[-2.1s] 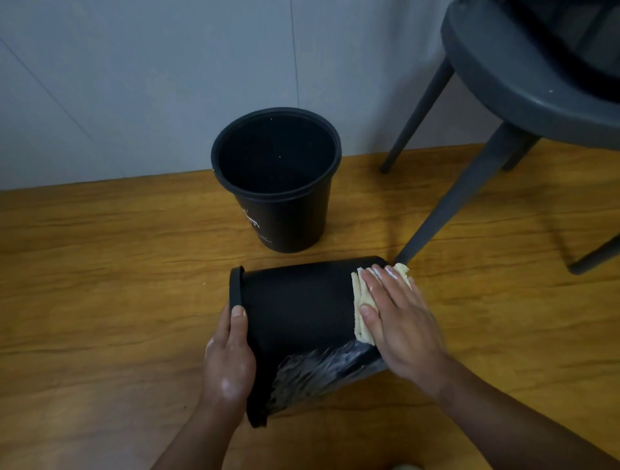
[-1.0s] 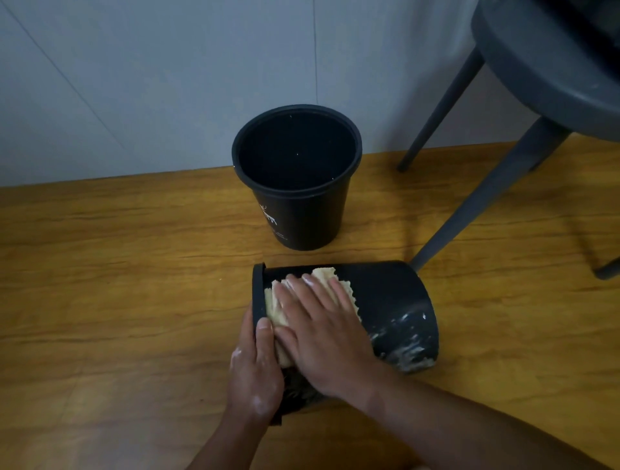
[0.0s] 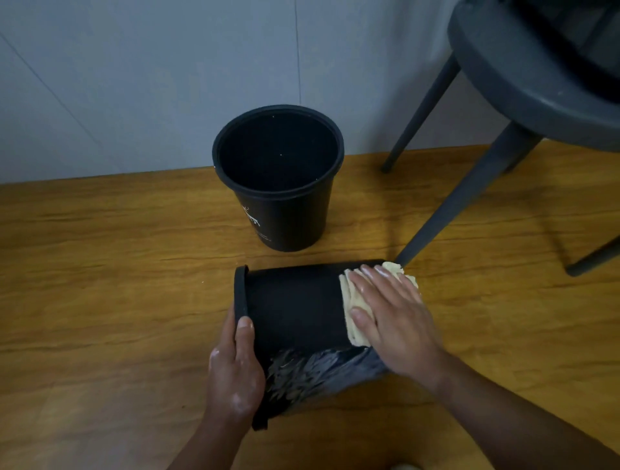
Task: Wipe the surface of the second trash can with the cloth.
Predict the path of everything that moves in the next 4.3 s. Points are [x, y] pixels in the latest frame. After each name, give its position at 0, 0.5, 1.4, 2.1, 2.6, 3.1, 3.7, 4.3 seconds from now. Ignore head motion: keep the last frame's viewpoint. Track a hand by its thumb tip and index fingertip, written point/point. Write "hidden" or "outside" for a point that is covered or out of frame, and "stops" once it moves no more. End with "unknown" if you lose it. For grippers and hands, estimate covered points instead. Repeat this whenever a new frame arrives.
pale yellow cloth: [376, 302] [322, 332] [336, 306] [289, 310] [369, 307] [290, 320] [295, 326] [376, 292]
left hand: [240, 314]/[246, 289] [241, 316]/[259, 304] [242, 301]/[256, 286] [240, 316]/[255, 294] [240, 309]/[248, 290] [238, 312]/[260, 303] [242, 321]/[260, 308] [242, 315]/[244, 290]
right hand: [353, 306]/[352, 274] [293, 344]/[296, 299] [311, 309]/[308, 277] [255, 316]/[262, 284] [348, 310]/[344, 276] [258, 329]/[255, 296] [261, 343]/[257, 303] [361, 288]/[357, 265]

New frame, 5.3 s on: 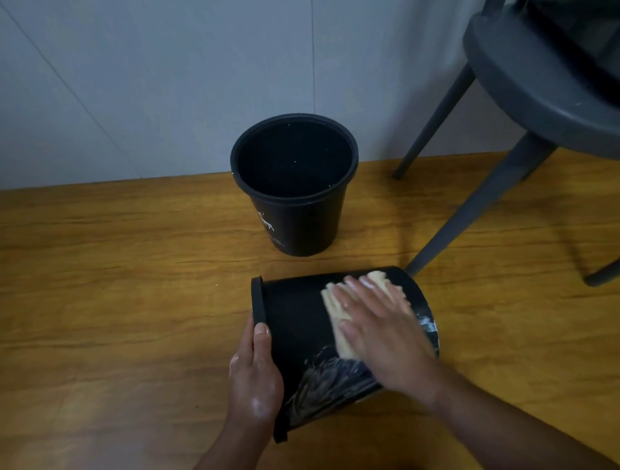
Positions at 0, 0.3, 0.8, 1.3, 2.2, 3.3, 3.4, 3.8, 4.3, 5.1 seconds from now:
pale yellow cloth: [363, 313] [362, 319] [405, 318] [314, 352] [328, 317] [363, 317] [393, 308] [375, 353] [390, 321] [383, 289]
left hand: [259, 317]/[260, 298] [260, 317]/[273, 302] [261, 313]/[276, 295] [259, 314]/[284, 321] [255, 317]/[275, 310] [259, 318]/[283, 313] [262, 319]/[287, 314] [263, 318]/[285, 312] [261, 311]/[277, 303] [258, 327]/[268, 303]
right hand: [344, 318]/[337, 283] [335, 324]/[335, 288] [388, 323]/[388, 288] [288, 368]/[283, 322] [296, 323]/[297, 289] [337, 323]/[339, 286] [374, 308]/[375, 278] [351, 359]/[357, 315] [369, 319]/[371, 289] [366, 281]/[368, 267]

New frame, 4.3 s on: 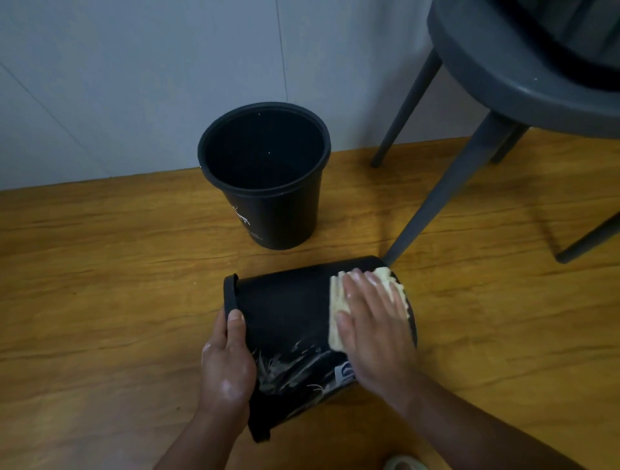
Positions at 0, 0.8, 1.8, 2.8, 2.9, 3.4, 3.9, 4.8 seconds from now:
black plastic trash can: [319, 337] [310, 333] [318, 333] [320, 340] [320, 341] [320, 343] [320, 341] [316, 324]
pale yellow cloth: [365, 308] [358, 277] [278, 318] [289, 343] [327, 321] [328, 327] [368, 302] [285, 321]
left hand: [232, 307]/[250, 298] [228, 323]/[239, 298] [228, 311]/[258, 311] [228, 310]/[256, 318] [228, 308]/[253, 305] [228, 313]/[254, 310] [229, 305]/[259, 308] [231, 318]/[250, 299]
right hand: [344, 307]/[347, 278] [340, 270]/[344, 256] [245, 334]/[243, 296] [266, 362]/[258, 315] [304, 329]/[299, 292] [302, 335]/[302, 296] [349, 298]/[351, 274] [253, 338]/[246, 302]

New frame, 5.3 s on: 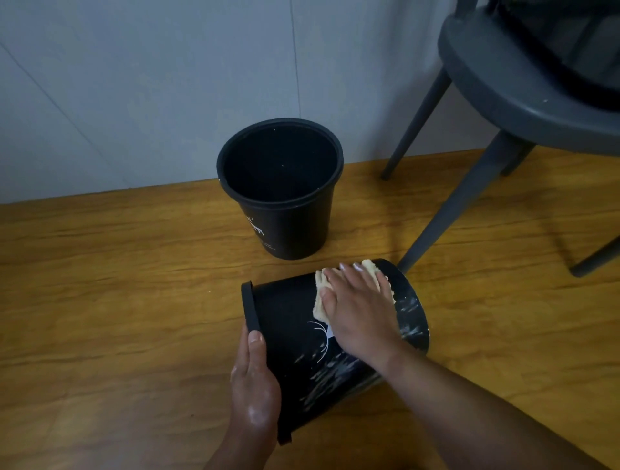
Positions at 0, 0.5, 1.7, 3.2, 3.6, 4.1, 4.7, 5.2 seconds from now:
black plastic trash can: [335, 339] [335, 339] [336, 341] [326, 334] stops
pale yellow cloth: [351, 293] [364, 307] [340, 343] [357, 291] [315, 321] [317, 303] [376, 295] [316, 341]
left hand: [251, 322]/[252, 315] [253, 324]/[259, 312] [254, 320]/[275, 315] [246, 332]/[244, 305] [245, 330]/[254, 313] [246, 334]/[241, 313] [245, 328]/[258, 309] [244, 325]/[259, 315]
right hand: [330, 287]/[328, 270] [344, 307]/[343, 277] [315, 349]/[318, 305] [336, 284]/[337, 264] [292, 329]/[290, 290] [288, 303]/[286, 278] [360, 291]/[359, 266] [296, 350]/[294, 309]

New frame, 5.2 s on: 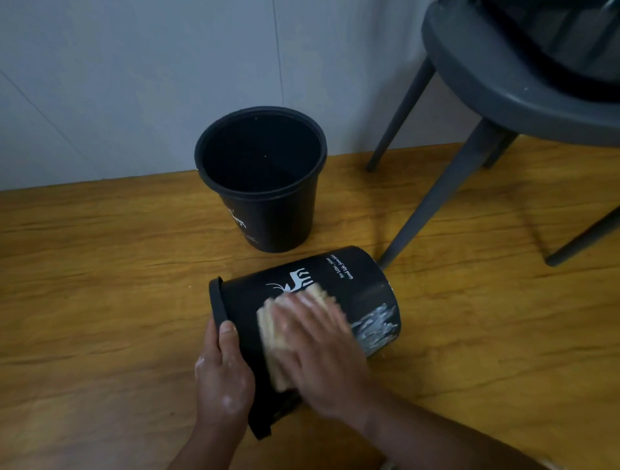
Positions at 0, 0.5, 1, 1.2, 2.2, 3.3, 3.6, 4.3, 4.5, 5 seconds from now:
pale yellow cloth: [298, 334] [352, 276] [279, 335] [346, 283] [323, 325] [339, 305] [359, 279] [297, 323] [359, 283] [282, 341]
left hand: [223, 319]/[240, 309] [224, 322]/[224, 296] [220, 319]/[244, 314] [219, 316]/[236, 303] [224, 315]/[244, 313] [222, 305]/[242, 299] [222, 317]/[236, 299] [223, 316]/[248, 326] [221, 312]/[248, 314] [222, 315]/[246, 330]
right hand: [278, 344]/[276, 302] [335, 270]/[336, 251] [258, 347]/[256, 303] [326, 281]/[329, 255] [300, 332]/[304, 293] [318, 308]/[320, 272] [343, 275]/[346, 252] [277, 338]/[274, 293] [341, 284]/[344, 255] [262, 359]/[257, 311]

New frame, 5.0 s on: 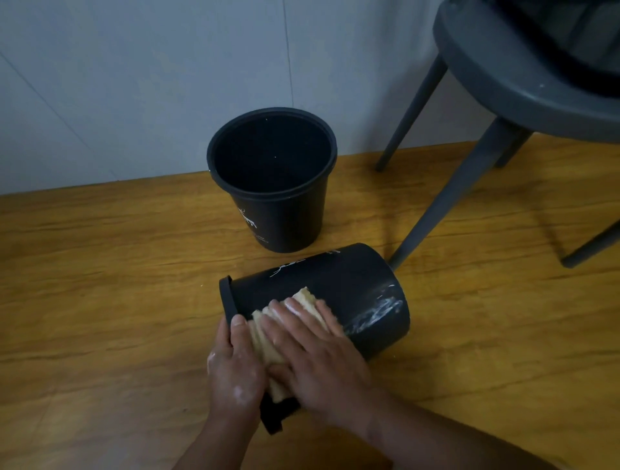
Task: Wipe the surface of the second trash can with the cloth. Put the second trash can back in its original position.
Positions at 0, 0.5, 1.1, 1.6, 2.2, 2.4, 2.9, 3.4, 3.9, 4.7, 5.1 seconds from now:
black plastic trash can: [315, 325] [314, 325] [316, 323] [312, 321] [312, 324] [311, 325] [311, 324] [312, 322] [310, 323] [299, 307] [294, 311]
pale yellow cloth: [293, 340] [336, 309] [373, 285] [316, 300] [369, 287] [295, 345] [373, 292] [327, 314] [369, 285] [352, 322] [363, 318]
left hand: [234, 313]/[258, 329] [233, 313]/[257, 314] [228, 307]/[252, 300] [231, 316]/[255, 315] [228, 311]/[253, 311] [228, 314]/[253, 327] [230, 312]/[254, 314] [232, 310]/[255, 318] [229, 304]/[252, 313] [242, 290]/[236, 271] [238, 293]/[233, 271]
right hand: [273, 357]/[268, 311] [313, 319]/[314, 281] [356, 282]/[358, 256] [289, 305]/[291, 273] [353, 284]/[355, 258] [277, 363]/[266, 322] [359, 290]/[359, 262] [306, 324]/[305, 284] [355, 279]/[357, 253] [345, 293]/[344, 271] [370, 295]/[370, 293]

